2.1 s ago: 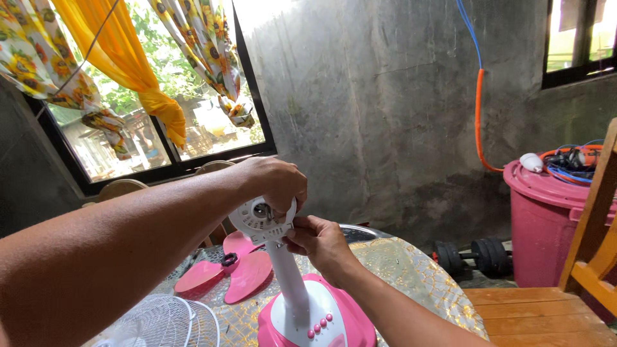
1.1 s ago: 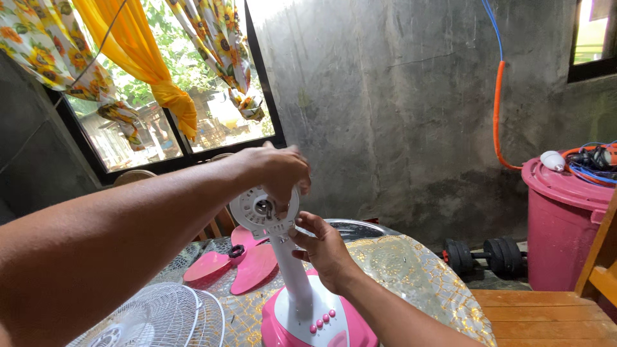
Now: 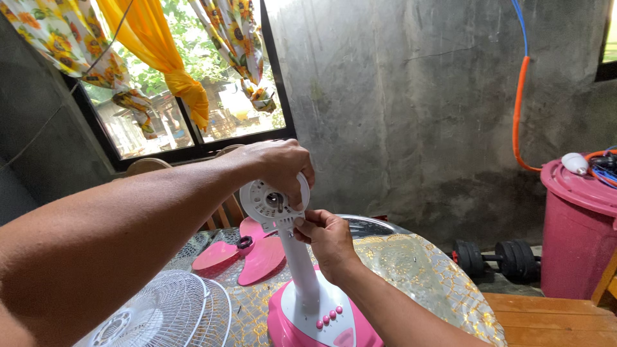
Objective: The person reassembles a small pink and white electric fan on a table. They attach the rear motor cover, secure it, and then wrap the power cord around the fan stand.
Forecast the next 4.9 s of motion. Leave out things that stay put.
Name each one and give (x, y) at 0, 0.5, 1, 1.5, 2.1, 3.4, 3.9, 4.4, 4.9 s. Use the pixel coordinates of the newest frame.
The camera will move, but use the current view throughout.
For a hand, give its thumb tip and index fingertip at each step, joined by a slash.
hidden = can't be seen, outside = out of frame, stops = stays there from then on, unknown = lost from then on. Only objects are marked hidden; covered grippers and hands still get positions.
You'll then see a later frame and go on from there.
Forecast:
pink and white electric fan: (300, 265) (297, 263) (298, 264) (295, 265) (288, 264) (280, 279) stops
left hand: (293, 209)/(309, 187) (289, 211)/(304, 193) (291, 207)/(309, 190) (293, 207)/(309, 191) (295, 177)/(300, 144) (276, 219)/(273, 208) stops
right hand: (298, 220)/(296, 217) (284, 226)/(292, 199) (285, 224)/(286, 206) (287, 222)/(288, 209) (297, 216)/(306, 197) (274, 218)/(244, 188) (269, 215)/(246, 184) stops

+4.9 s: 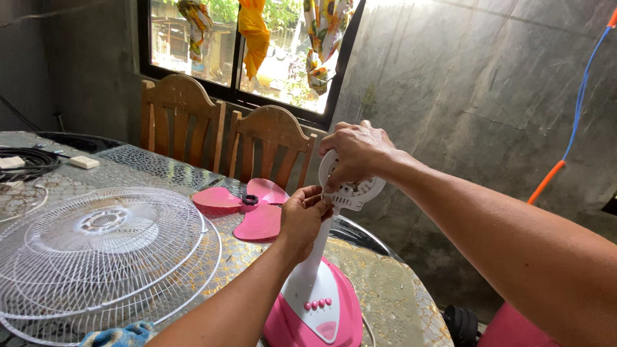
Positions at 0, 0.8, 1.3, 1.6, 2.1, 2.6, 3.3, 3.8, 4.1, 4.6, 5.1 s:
pink and white electric fan: (315, 253) (315, 252) (313, 249) (316, 242) (313, 243) (313, 242) (313, 241) (317, 238) (322, 239) stops
left hand: (329, 198)/(326, 190) (335, 197)/(335, 191) (341, 204)/(326, 177) (346, 212)/(341, 162) (343, 217)/(338, 160) (344, 217)/(336, 159) (346, 213)/(339, 163) (338, 210)/(332, 175) (335, 194)/(332, 158) (338, 174)/(333, 150) (338, 167)/(338, 155)
right hand: (334, 195)/(324, 157) (336, 197)/(325, 159) (335, 195)/(326, 161) (335, 194)/(322, 162) (335, 193)/(321, 160) (337, 192)/(322, 163) (337, 194)/(323, 163) (339, 196)/(324, 163) (332, 183)/(327, 145) (382, 166)/(372, 162) (371, 176)/(368, 167)

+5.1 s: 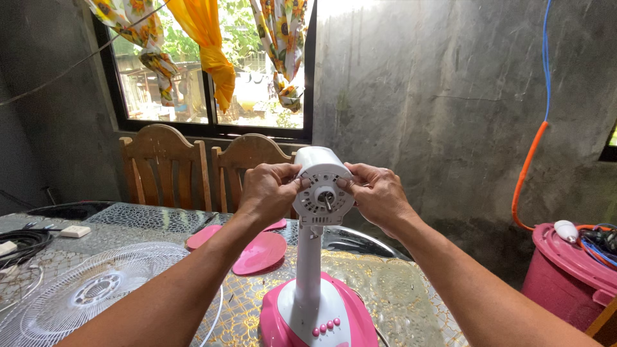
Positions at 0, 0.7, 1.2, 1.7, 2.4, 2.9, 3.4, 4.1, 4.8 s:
pink and white electric fan: (308, 258) (303, 252) (300, 249) (307, 248) stops
left hand: (305, 181)/(304, 168) (311, 183)/(296, 139) (303, 180)/(292, 142) (300, 186)/(291, 141) (303, 190)/(305, 146) (301, 188)/(307, 143) (319, 144)/(302, 133) (316, 143)/(330, 174) (317, 140)/(336, 177)
right hand: (340, 183)/(337, 173) (345, 170)/(357, 149) (334, 181)/(345, 151) (338, 187)/(332, 150) (335, 190)/(328, 148) (328, 192)/(328, 148) (347, 138)/(334, 151) (333, 146)/(310, 164) (335, 145)/(312, 162)

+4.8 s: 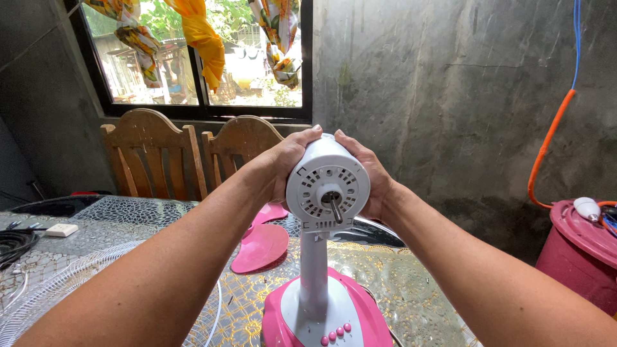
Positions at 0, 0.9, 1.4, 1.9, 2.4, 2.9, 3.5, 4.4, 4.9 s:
left hand: (318, 125)/(343, 169) (315, 124)/(341, 173) (279, 198)/(289, 197) (307, 237)/(308, 224) (301, 228)/(306, 228) (306, 237)/(312, 230) (315, 228)/(309, 209) (325, 248)/(327, 234) (320, 239)/(323, 234)
right hand: (341, 132)/(313, 154) (337, 128)/(306, 157) (338, 194)/(325, 204) (320, 227)/(314, 230) (328, 220)/(318, 220) (329, 231)/(324, 221) (330, 210)/(321, 214) (318, 216)/(332, 236) (321, 220)/(327, 234)

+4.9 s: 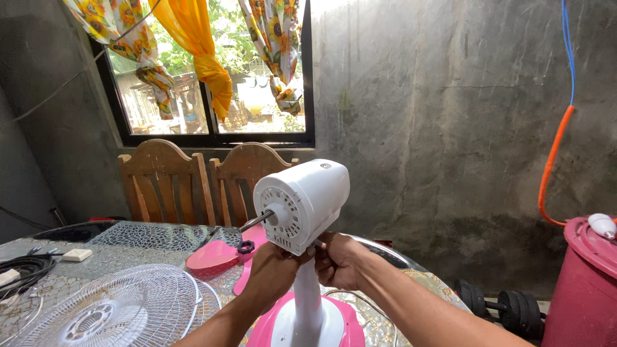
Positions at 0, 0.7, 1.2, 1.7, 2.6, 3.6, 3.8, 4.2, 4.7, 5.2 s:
right hand: (316, 234)/(320, 246) (317, 229)/(312, 254) (314, 238)/(313, 239) (318, 235)/(313, 242) (315, 230)/(311, 259) (318, 232)/(317, 245) (319, 232)/(318, 249) (321, 230)/(317, 246) stops

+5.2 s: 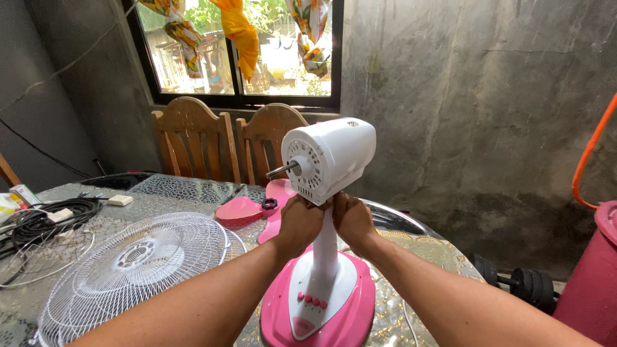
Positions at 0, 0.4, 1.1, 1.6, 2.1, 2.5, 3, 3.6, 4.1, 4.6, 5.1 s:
left hand: (325, 203)/(325, 199) (316, 226)/(283, 201) (363, 156)/(324, 132) (355, 160)/(319, 123) (353, 161)/(316, 116) (354, 158)/(315, 123) (355, 157)/(317, 123) (353, 161)/(306, 112) (354, 165)/(310, 116) (355, 174)/(312, 117) (350, 175)/(325, 131)
right hand: (336, 196)/(333, 204) (335, 195)/(333, 217) (317, 208)/(318, 193) (333, 189)/(329, 200) (317, 208)/(326, 199) (301, 211)/(317, 178) (303, 210)/(319, 178) (306, 215)/(319, 176) (309, 212)/(321, 175) (310, 215)/(321, 179) (320, 223)/(317, 209)

